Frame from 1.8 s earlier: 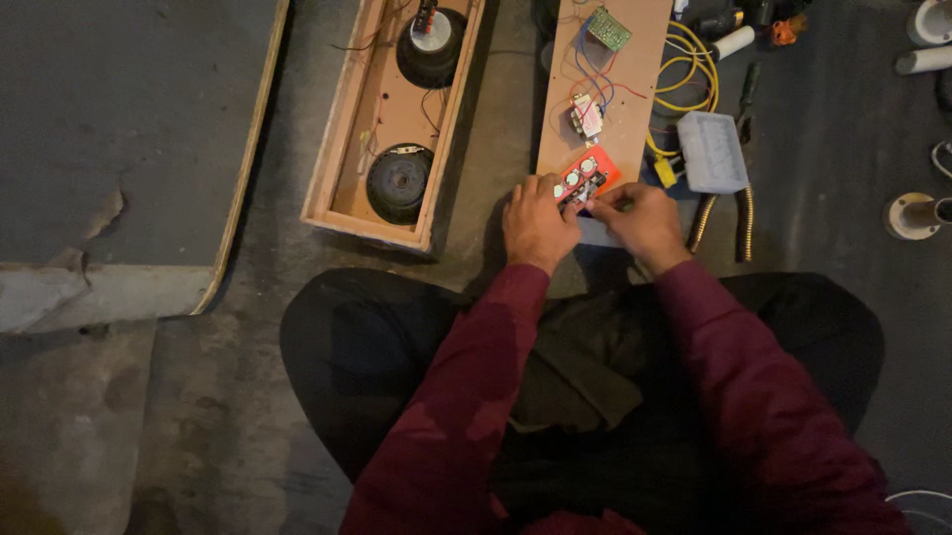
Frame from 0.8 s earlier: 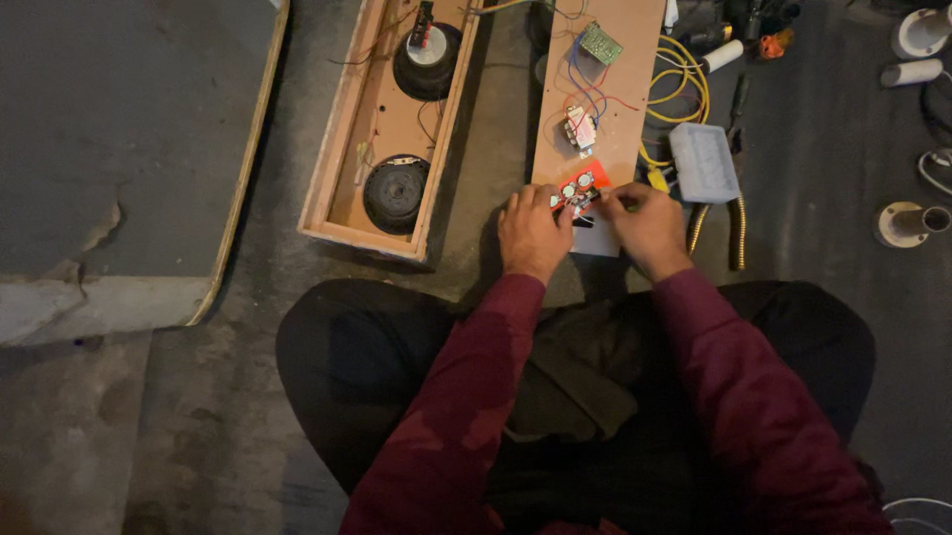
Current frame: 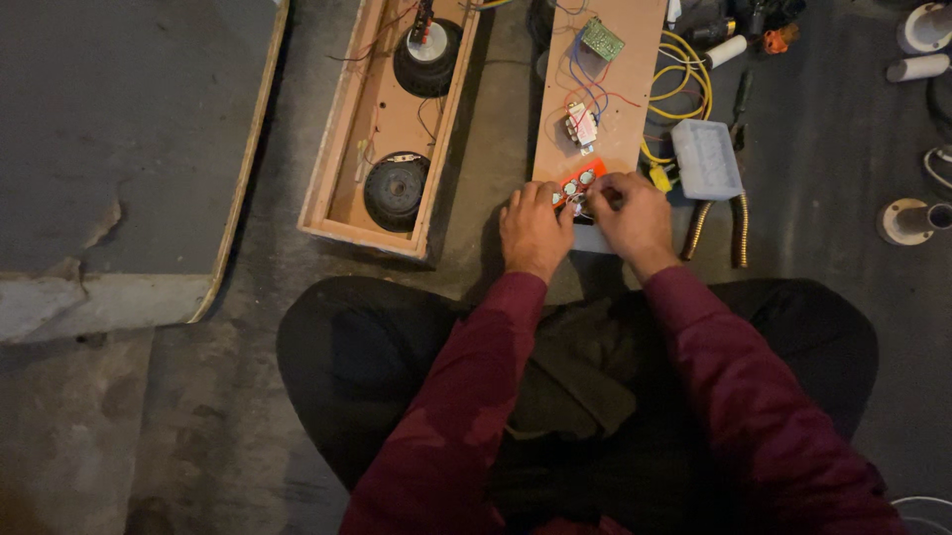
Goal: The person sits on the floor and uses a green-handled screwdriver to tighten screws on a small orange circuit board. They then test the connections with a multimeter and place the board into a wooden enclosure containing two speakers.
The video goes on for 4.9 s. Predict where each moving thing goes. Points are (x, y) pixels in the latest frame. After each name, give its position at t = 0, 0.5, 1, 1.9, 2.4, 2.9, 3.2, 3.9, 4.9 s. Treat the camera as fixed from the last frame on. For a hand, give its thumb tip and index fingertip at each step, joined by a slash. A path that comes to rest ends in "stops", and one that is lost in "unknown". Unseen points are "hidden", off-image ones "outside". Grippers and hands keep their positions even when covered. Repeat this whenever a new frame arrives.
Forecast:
left hand: (572, 207)/(556, 189) (569, 207)/(556, 189) (567, 202)/(557, 187) (564, 213)/(559, 185) (563, 207)/(555, 182) (560, 207)/(556, 181) (579, 217)/(563, 176) (562, 215)/(566, 181) (565, 217)/(579, 174)
right hand: (591, 193)/(598, 187) (633, 175)/(633, 168) (582, 207)/(590, 198) (619, 178)/(630, 178) (613, 198)/(612, 190) (585, 198)/(594, 188) (587, 190)/(599, 186) (616, 176)/(617, 171) (596, 197)/(600, 185)

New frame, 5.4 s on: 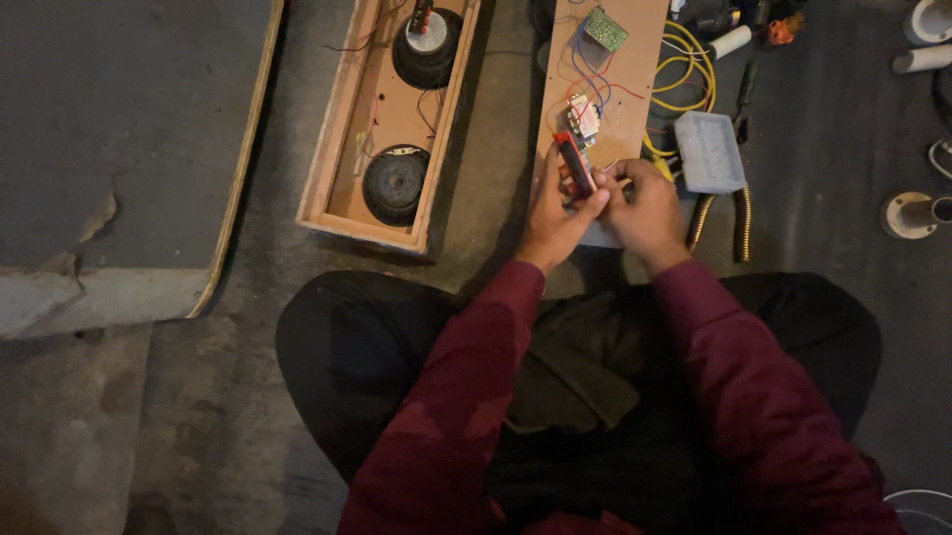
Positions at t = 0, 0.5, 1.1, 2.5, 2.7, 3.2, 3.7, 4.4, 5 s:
orange circuit board: (574, 165) (570, 167) (571, 175) (584, 177) (588, 180) (592, 182) (593, 183) (588, 170) (572, 177)
left hand: (602, 198)/(557, 139) (589, 202)/(552, 134) (594, 211)/(547, 143) (579, 223)/(576, 153) (579, 224)/(582, 164) (571, 213)/(589, 166) (567, 237)/(583, 172) (582, 220)/(574, 161) (563, 211)/(563, 163)
right hand: (602, 178)/(610, 176) (599, 179)/(604, 175) (599, 185)/(597, 192) (591, 202)/(597, 200) (586, 207)/(598, 207) (582, 213)/(589, 221) (584, 213)/(589, 220) (585, 223)/(586, 230) (606, 190)/(605, 189)

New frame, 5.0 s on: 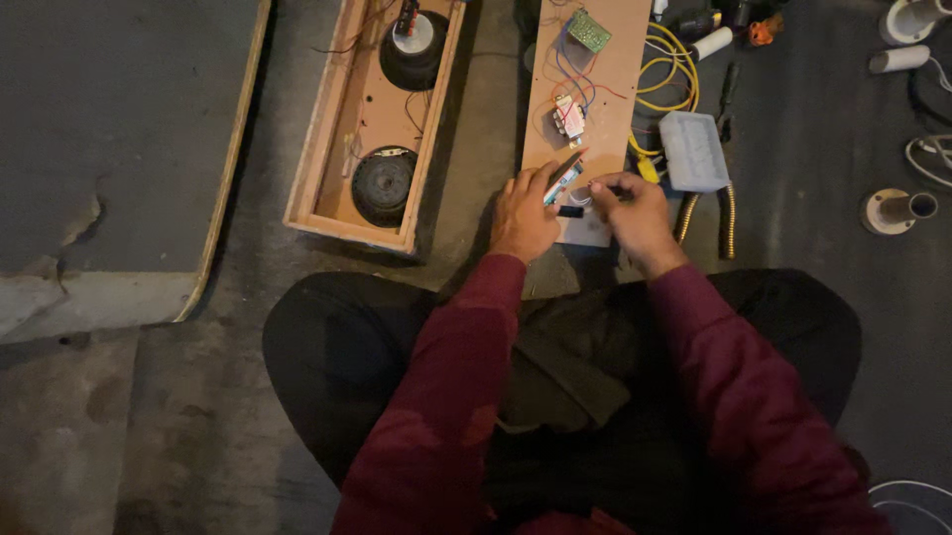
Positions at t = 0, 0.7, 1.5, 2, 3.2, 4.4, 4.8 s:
green-handled screwdriver: (625, 196) (636, 234) hidden hidden hidden hidden hidden
left hand: (553, 211)/(553, 163) (556, 208)/(554, 166) (567, 200)/(560, 165) (567, 207)/(571, 169) (576, 191)/(562, 162) (581, 199)/(571, 155) (577, 205)/(570, 155)
right hand: (596, 190)/(595, 189) (617, 174)/(613, 174) (587, 190)/(587, 176) (583, 196)/(583, 184) (591, 191)/(586, 193) (591, 192)/(591, 180) (587, 191)/(596, 182)

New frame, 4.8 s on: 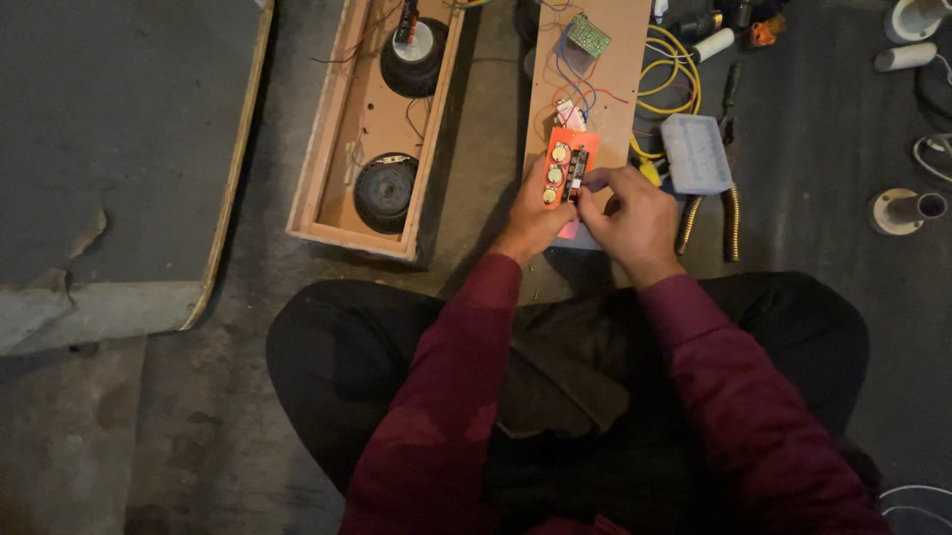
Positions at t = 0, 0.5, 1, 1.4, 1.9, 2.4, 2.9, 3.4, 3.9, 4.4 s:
green-handled screwdriver: hidden hidden (636, 182) (656, 198) (608, 188) (591, 207) (592, 208) (592, 208) (612, 184) (616, 180)
left hand: (574, 205)/(566, 155) (581, 206)/(569, 151) (568, 196)/(560, 147) (547, 205)/(545, 154) (551, 201)/(547, 170) (548, 204)/(544, 189) (549, 204)/(544, 189) (546, 203)/(545, 188) (537, 190)/(533, 177) (558, 193)/(555, 177)
right hand: (583, 191)/(592, 181) (589, 190)/(594, 179) (613, 170)/(609, 158) (692, 164)/(703, 136) (652, 153)/(634, 164) (571, 210)/(582, 200) (578, 204)/(580, 200) (579, 204)/(587, 205) (590, 180)/(609, 171) (606, 172)/(596, 175)

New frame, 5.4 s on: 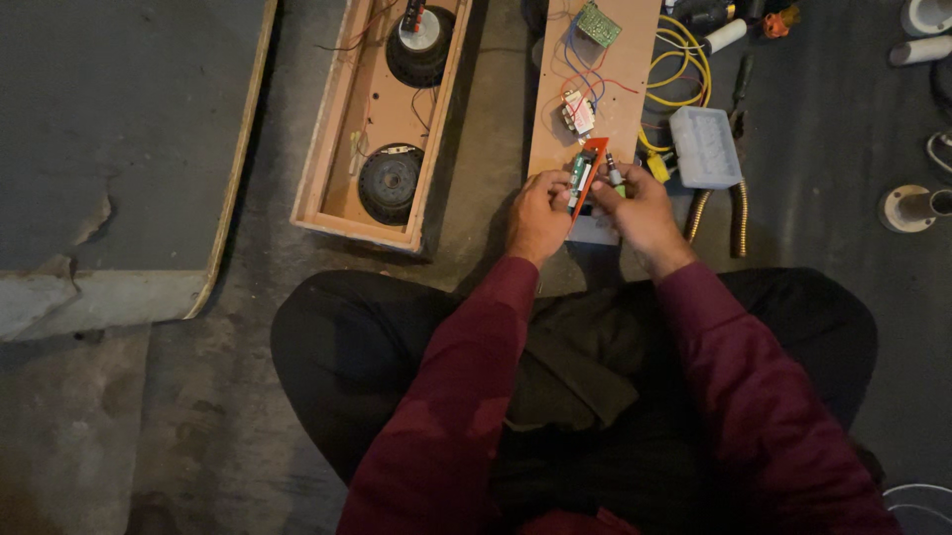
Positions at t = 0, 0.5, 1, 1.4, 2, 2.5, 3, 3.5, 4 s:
orange circuit board: (586, 180) (587, 184) (590, 187) (595, 178) (577, 203) (580, 203) (582, 203) (594, 199) (599, 199)
green-handled screwdriver: (619, 186) (619, 187) (623, 190) (624, 188) (623, 183) (620, 182) (622, 186) (638, 199) (645, 178)
left hand: (565, 196)/(565, 178) (564, 198)/(567, 180) (576, 202)/(576, 189) (578, 195)/(570, 187) (567, 188)/(566, 156) (571, 192)/(570, 163) (567, 186)/(568, 156) (583, 195)/(586, 168) (579, 212)/(591, 164)
right hand: (594, 185)/(597, 174) (591, 188)/(598, 178) (604, 191)/(606, 183) (603, 192)/(608, 179) (599, 183)/(599, 175) (597, 181)/(610, 174) (602, 177)/(597, 182) (627, 168)/(617, 179) (634, 165)/(625, 178)

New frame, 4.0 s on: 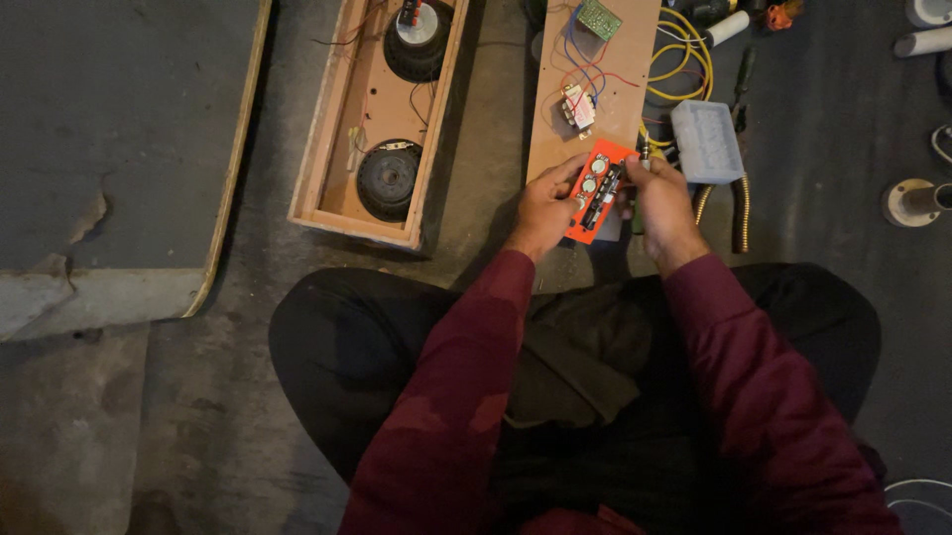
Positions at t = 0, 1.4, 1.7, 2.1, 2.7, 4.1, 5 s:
orange circuit board: (597, 192) (589, 194) (586, 186) (585, 180) (589, 170) (594, 165) (591, 159)
green-handled screwdriver: (643, 171) (635, 172) (624, 167) (622, 177) (626, 175) (631, 170) (618, 160)
left hand: (576, 206)/(587, 157) (582, 191)/(584, 154) (579, 180)/(577, 145) (570, 181)/(568, 146) (573, 194)/(568, 146) (584, 200)/(573, 164) (581, 167)/(579, 143)
right hand: (631, 157)/(622, 171) (622, 162)/(615, 172) (614, 162)/(604, 176) (600, 167)/(597, 172) (600, 174)/(601, 166) (606, 167)/(610, 156) (612, 165)/(600, 155)

